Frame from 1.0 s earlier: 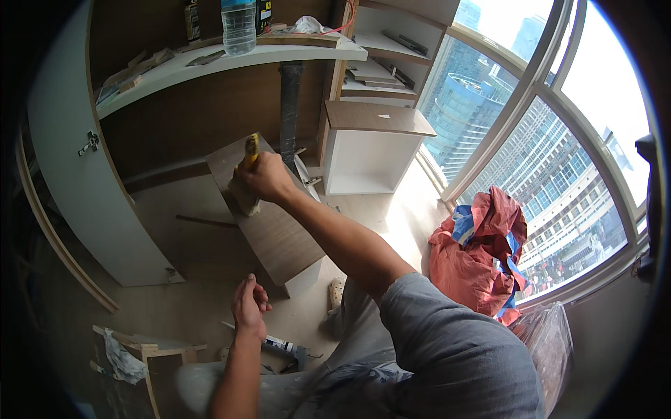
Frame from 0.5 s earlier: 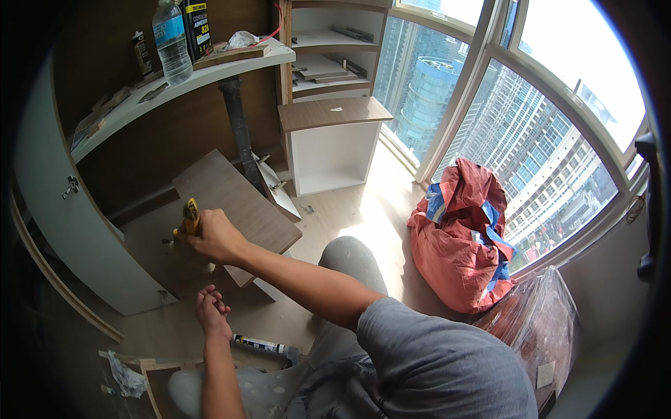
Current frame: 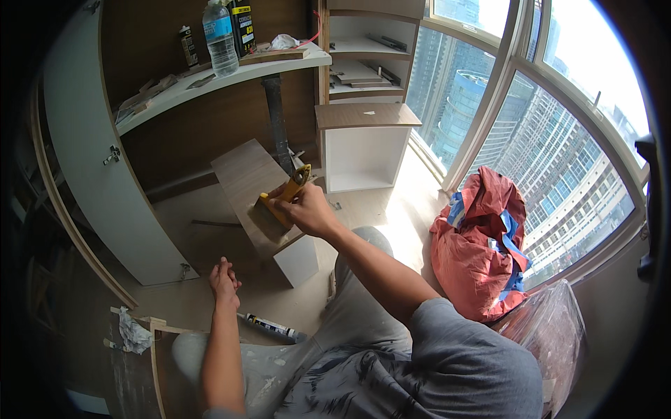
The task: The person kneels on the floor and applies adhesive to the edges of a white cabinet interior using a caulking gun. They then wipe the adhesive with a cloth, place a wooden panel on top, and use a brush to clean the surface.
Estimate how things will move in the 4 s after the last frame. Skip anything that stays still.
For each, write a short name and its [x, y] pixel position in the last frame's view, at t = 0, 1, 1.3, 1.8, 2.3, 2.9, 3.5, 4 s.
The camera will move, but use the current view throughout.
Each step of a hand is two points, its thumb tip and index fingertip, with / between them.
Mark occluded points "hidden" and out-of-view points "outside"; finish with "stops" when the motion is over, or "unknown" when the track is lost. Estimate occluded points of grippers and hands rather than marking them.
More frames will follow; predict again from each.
white drawer with wood-grain front: [258, 199] [261, 193] [263, 195] [260, 191] [238, 156] [83, 319] hidden hidden
wide yellow-handled paintbrush: [283, 197] [339, 221] [339, 219] [355, 202] [410, 93] [179, 142] [32, 290] hidden
left hand: [223, 257]/[229, 266] [214, 173]/[216, 181] [216, 163]/[219, 173] [201, 167]/[206, 172] [110, 108]/[120, 110] unknown
right hand: [279, 200]/[278, 195] [324, 224]/[338, 231] [327, 229]/[344, 236] [351, 192]/[353, 201] [398, 87]/[386, 85] [137, 77]/[125, 85] unknown

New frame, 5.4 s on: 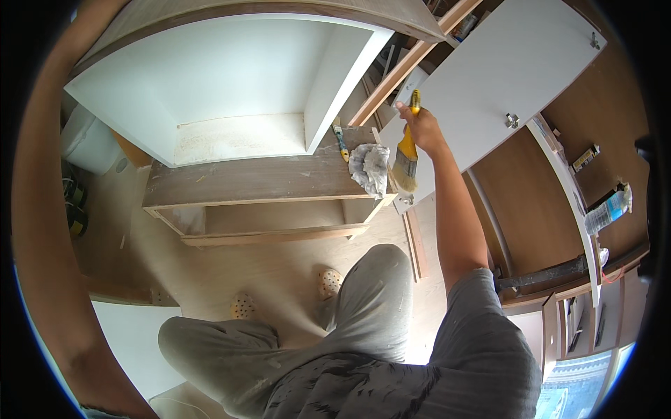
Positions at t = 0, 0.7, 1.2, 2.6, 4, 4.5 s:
white drawer with wood-grain front: [241, 79] [247, 73] [216, 78] [219, 66] [179, 77] [146, 107]
wide yellow-handled paintbrush: [407, 149] [377, 152] [362, 154] stops
small blue-handled paintbrush: [341, 141] [341, 141] [302, 182] [168, 55] [189, 138] [188, 134]
left hand: outside outside outside outside outside/[121, 13] [91, 25]/[93, 38]
right hand: [397, 103]/[406, 120] [334, 144]/[344, 127] [322, 203]/[318, 189] [183, 69]/[177, 56] [201, 129]/[196, 130] [193, 136]/[191, 131]

